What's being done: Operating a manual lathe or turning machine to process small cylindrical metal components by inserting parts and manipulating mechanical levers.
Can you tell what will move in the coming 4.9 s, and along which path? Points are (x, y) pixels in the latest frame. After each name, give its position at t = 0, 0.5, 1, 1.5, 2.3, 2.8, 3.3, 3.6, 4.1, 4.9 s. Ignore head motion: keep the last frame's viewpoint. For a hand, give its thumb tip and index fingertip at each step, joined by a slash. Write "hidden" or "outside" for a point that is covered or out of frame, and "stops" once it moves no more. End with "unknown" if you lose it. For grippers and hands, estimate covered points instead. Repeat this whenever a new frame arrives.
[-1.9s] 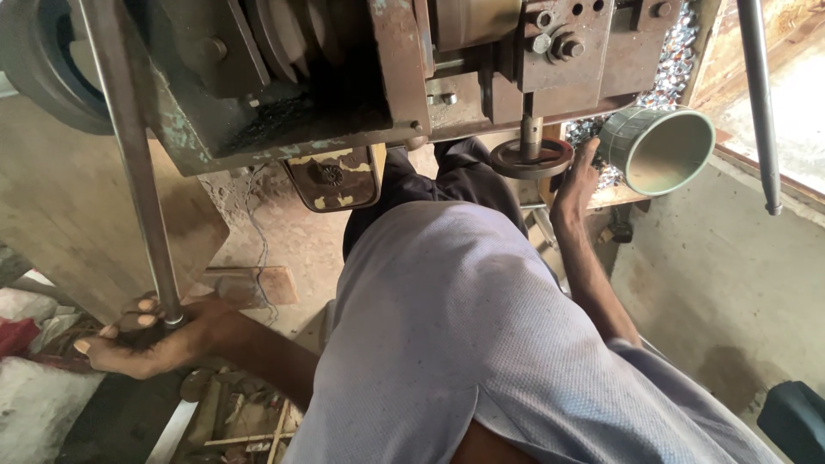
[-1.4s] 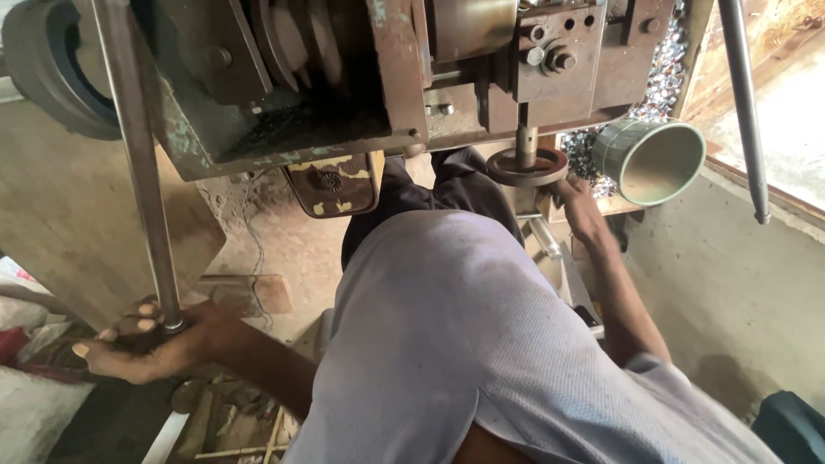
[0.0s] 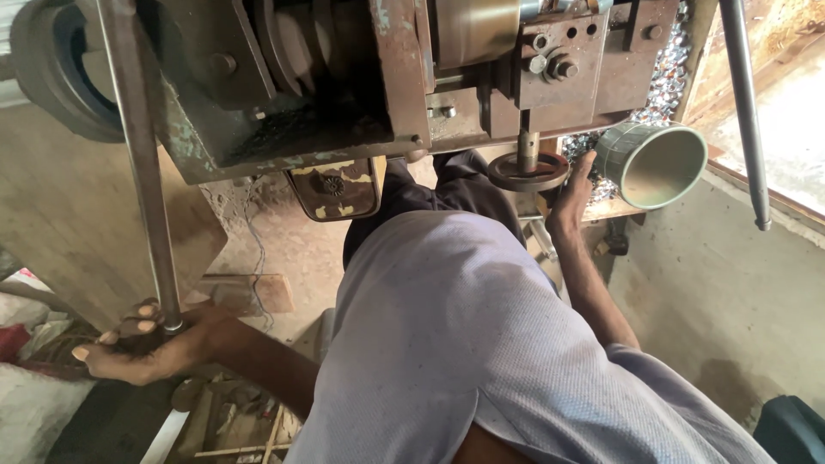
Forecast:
left hand: (144, 307)/(85, 354) (145, 314)/(91, 358) (138, 315)/(87, 361) (136, 318)/(75, 362) (140, 315)/(84, 358) (142, 315)/(86, 358) (144, 308)/(90, 353) (159, 313)/(105, 350) (140, 312)/(88, 354) (136, 313)/(81, 354)
right hand: (594, 157)/(546, 157) (566, 165)/(535, 171) (529, 201)/(518, 200) (484, 185)/(487, 189) (594, 158)/(544, 158) (593, 160)/(546, 164) (552, 187)/(537, 191) (499, 176)/(501, 176) (535, 179)/(524, 172) (597, 157)/(544, 157)

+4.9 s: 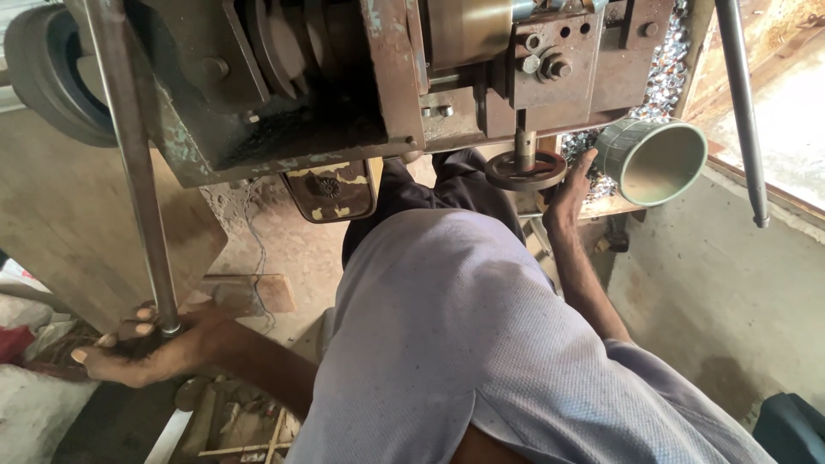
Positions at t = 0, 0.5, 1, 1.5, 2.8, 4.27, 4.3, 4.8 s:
left hand: (138, 313)/(84, 354) (141, 314)/(89, 355) (155, 313)/(103, 359) (139, 310)/(81, 356) (143, 316)/(91, 353) stops
right hand: (598, 154)/(544, 154) (490, 182)/(489, 176) (502, 185)/(497, 168) (529, 186)/(517, 184) (540, 168)/(518, 186) (535, 182)/(515, 192) (547, 176)/(522, 185) (599, 154)/(551, 158)

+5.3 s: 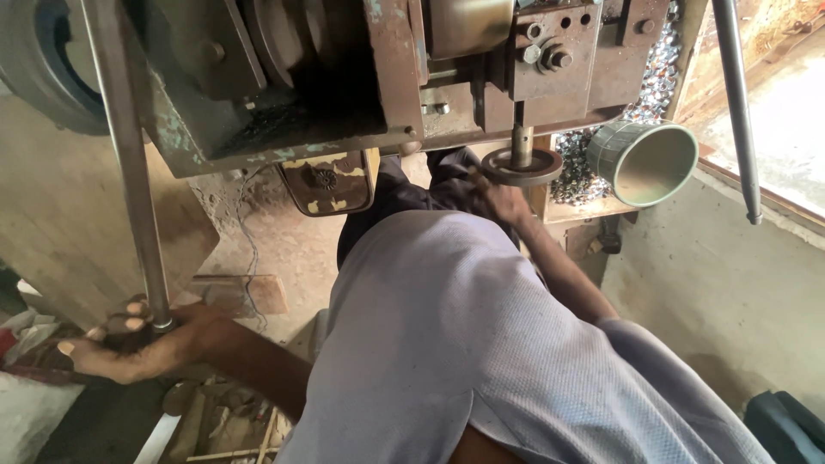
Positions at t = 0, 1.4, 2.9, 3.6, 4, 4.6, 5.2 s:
left hand: (130, 314)/(77, 351) (135, 311)/(73, 358) (153, 317)/(106, 359) (125, 311)/(70, 352) (127, 312)/(75, 353) (126, 320)/(80, 361) (141, 320)/(92, 358)
right hand: (484, 173)/(486, 177) (546, 177)/(522, 186) (506, 167)/(497, 163) (515, 185)/(500, 193) (589, 155)/(542, 159) (488, 190)/(488, 191) (509, 173)/(492, 165)

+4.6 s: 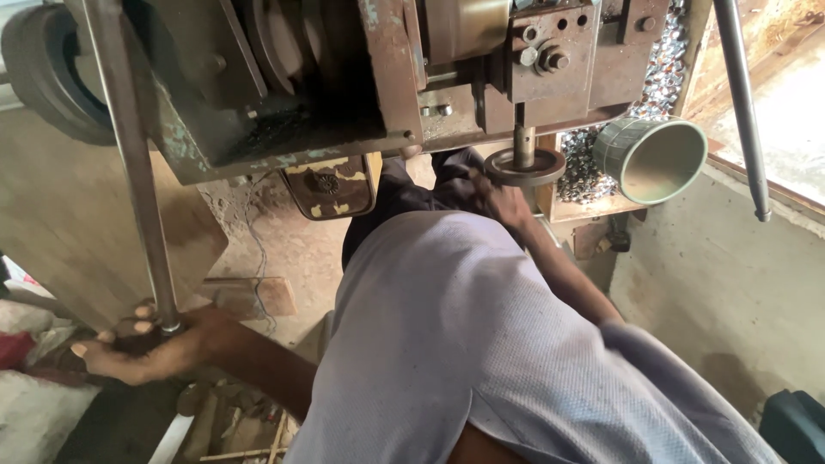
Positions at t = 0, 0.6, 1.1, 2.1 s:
right hand: (495, 186)/(495, 187) (516, 167)/(499, 160) (518, 175)/(511, 166) (566, 153)/(531, 163)

